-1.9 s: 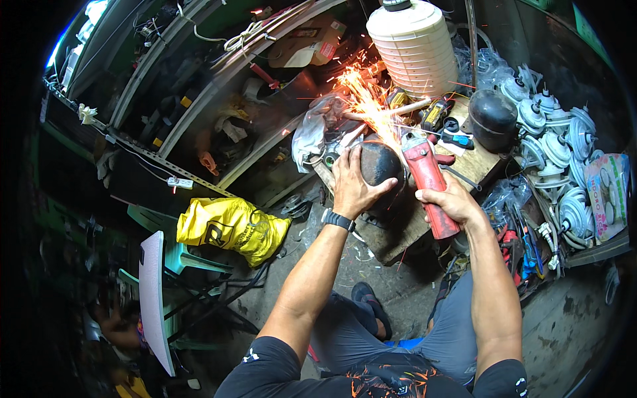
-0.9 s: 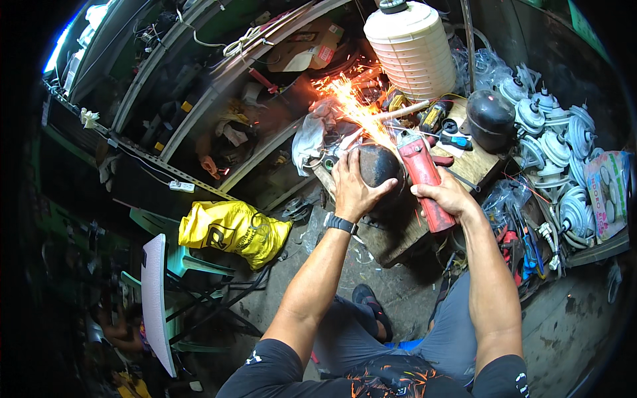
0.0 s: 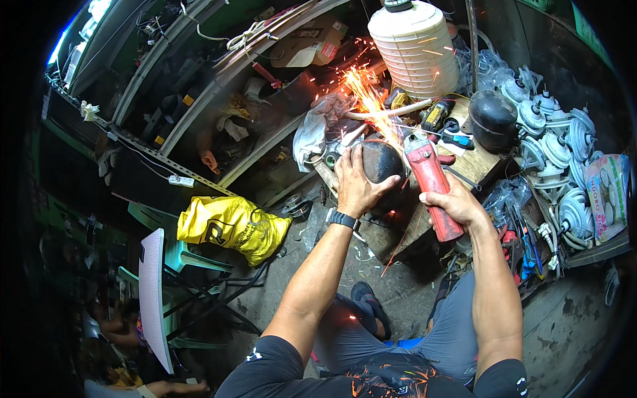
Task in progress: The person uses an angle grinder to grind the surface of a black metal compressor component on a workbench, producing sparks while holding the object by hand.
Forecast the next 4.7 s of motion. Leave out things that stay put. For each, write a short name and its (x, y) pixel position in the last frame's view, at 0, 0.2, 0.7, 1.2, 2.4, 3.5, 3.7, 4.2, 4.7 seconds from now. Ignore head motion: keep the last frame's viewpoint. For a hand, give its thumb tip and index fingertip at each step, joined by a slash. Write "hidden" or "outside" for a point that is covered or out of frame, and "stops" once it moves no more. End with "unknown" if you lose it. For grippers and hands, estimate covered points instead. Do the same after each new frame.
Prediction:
left hand: (396, 180)/(356, 145) (396, 181)/(357, 146) (384, 201)/(368, 141) (390, 194)/(372, 142) (397, 189)/(372, 140) (405, 182)/(370, 139) stops
right hand: (422, 197)/(427, 184) (421, 195)/(425, 182) (415, 186)/(421, 174) (421, 193)/(426, 177) (426, 198)/(431, 183) (428, 192)/(431, 180) (430, 194)/(436, 178) (424, 184)/(429, 169) (428, 196)/(435, 179)

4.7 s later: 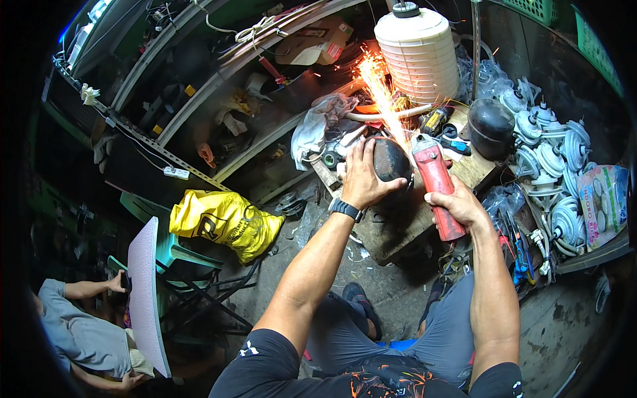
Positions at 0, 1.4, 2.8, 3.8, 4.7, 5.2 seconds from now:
red angle grinder: (436, 183) (451, 175) (433, 180) stops
left hand: (402, 183)/(369, 140) (458, 176)/(460, 173) (389, 190)/(372, 138) (388, 203)/(378, 144) (394, 194)/(379, 142) (395, 191)/(378, 143)
right hand: (426, 197)/(433, 181) (442, 214)/(448, 189) (426, 207)/(436, 193) stops

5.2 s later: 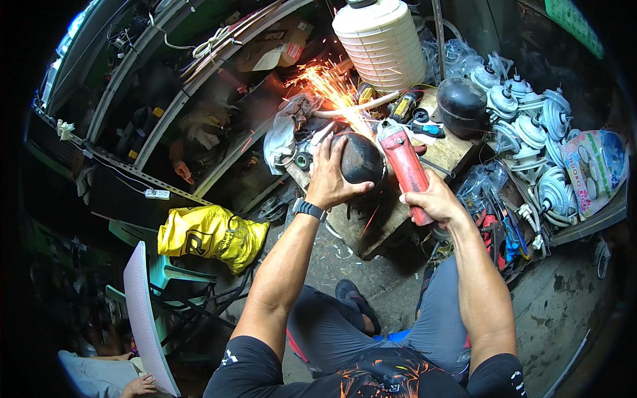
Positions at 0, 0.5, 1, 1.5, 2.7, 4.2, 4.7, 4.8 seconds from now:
left hand: (367, 185)/(344, 139) (370, 182)/(344, 136) (371, 181)/(343, 134) (372, 182)/(342, 134) (360, 199)/(345, 134) (367, 191)/(338, 139) stops

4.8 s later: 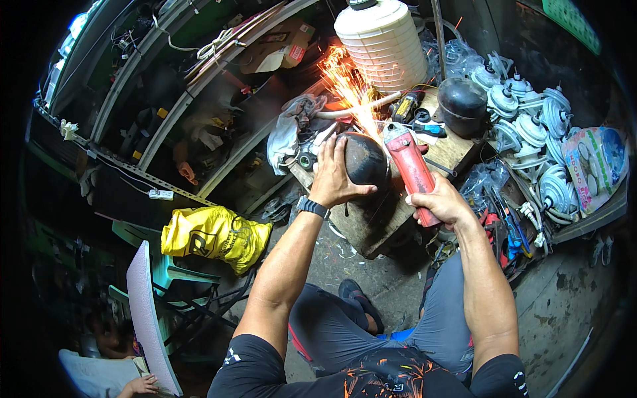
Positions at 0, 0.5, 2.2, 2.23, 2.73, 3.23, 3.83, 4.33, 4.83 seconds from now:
left hand: (372, 190)/(343, 136) (370, 196)/(347, 136) (370, 200)/(344, 140) (367, 203)/(344, 141) unknown

